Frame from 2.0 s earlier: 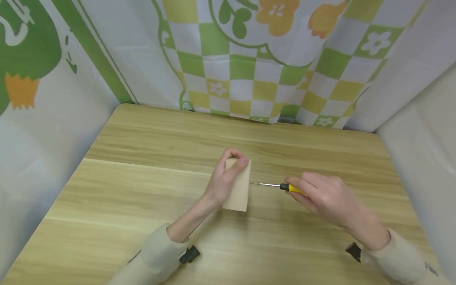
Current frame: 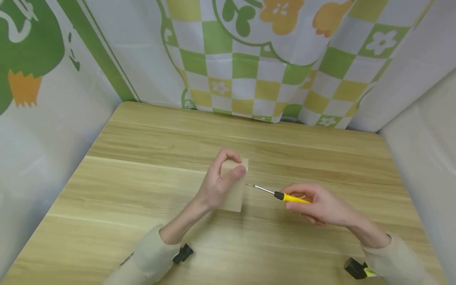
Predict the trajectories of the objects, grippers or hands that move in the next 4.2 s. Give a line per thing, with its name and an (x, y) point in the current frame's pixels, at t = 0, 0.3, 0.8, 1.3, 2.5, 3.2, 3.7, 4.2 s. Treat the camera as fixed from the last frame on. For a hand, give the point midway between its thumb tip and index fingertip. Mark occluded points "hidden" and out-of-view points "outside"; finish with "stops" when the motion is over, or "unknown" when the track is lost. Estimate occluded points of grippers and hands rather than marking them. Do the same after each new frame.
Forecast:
right hand: (276, 199) (277, 204) (274, 204) (275, 191) (282, 199) (281, 205) (282, 206) (289, 203)

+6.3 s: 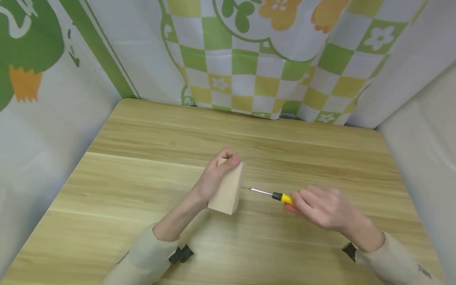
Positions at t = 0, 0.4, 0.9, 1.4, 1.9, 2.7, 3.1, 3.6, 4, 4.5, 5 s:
light wooden block with a screw: (227, 188) (229, 181) (233, 182) (237, 178) (236, 181) (233, 181) (232, 183) (233, 180) (233, 181) (229, 190) (232, 187)
yellow-handled screwdriver: (281, 197) (296, 185) (289, 196) (290, 199) (287, 204) (279, 199) (288, 200) (285, 201) (282, 202) (282, 198) (288, 197)
left hand: (233, 161) (230, 157) (234, 167) (238, 176) (236, 182) (236, 177) (231, 171) (233, 177) (233, 181) (232, 165) (232, 173)
right hand: (283, 197) (289, 193) (288, 205) (291, 207) (290, 210) (279, 207) (289, 207) (287, 209) (284, 211) (280, 199) (285, 205)

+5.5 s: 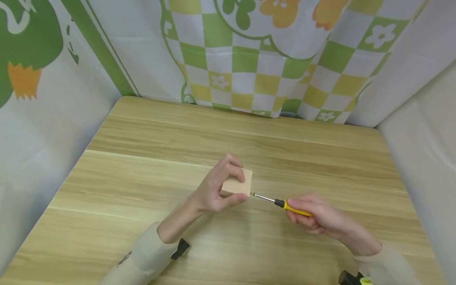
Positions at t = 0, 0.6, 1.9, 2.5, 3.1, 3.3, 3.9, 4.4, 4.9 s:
light wooden block with a screw: (237, 184) (231, 191) (232, 181) (235, 186) (234, 181) (233, 180) (231, 186) (237, 178) (236, 182)
yellow-handled screwdriver: (284, 204) (283, 199) (285, 198) (285, 203) (282, 203) (281, 201) (285, 194) (288, 196) (286, 201)
left hand: (238, 186) (233, 167) (232, 178) (237, 189) (234, 181) (234, 177) (233, 160) (237, 175) (237, 185)
right hand: (285, 210) (280, 202) (281, 205) (284, 208) (278, 209) (275, 208) (279, 197) (284, 203) (283, 207)

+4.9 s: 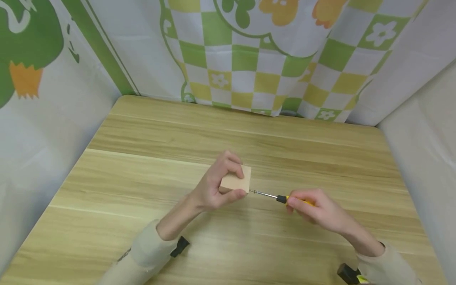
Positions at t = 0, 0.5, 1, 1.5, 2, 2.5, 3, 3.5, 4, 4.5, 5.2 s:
light wooden block with a screw: (236, 180) (238, 180) (235, 189) (241, 186) (238, 185) (252, 191) stops
yellow-handled screwdriver: (286, 199) (285, 201) (288, 191) (291, 180) (289, 178) (269, 174) (263, 175) (264, 174) (264, 174) (262, 173) (262, 179)
left hand: (237, 183) (240, 182) (236, 161) (234, 174) (226, 183) (235, 189) (234, 191) stops
right hand: (282, 206) (279, 207) (286, 186) (290, 183) (287, 178) (264, 173) (253, 177) (254, 175) (257, 174) (254, 173) (251, 180)

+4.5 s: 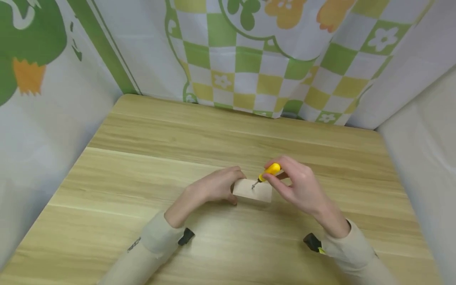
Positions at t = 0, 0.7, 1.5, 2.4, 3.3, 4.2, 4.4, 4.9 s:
right hand: (257, 174) (255, 181) (249, 174) (263, 168) (264, 169) (254, 172) (255, 181) (258, 164)

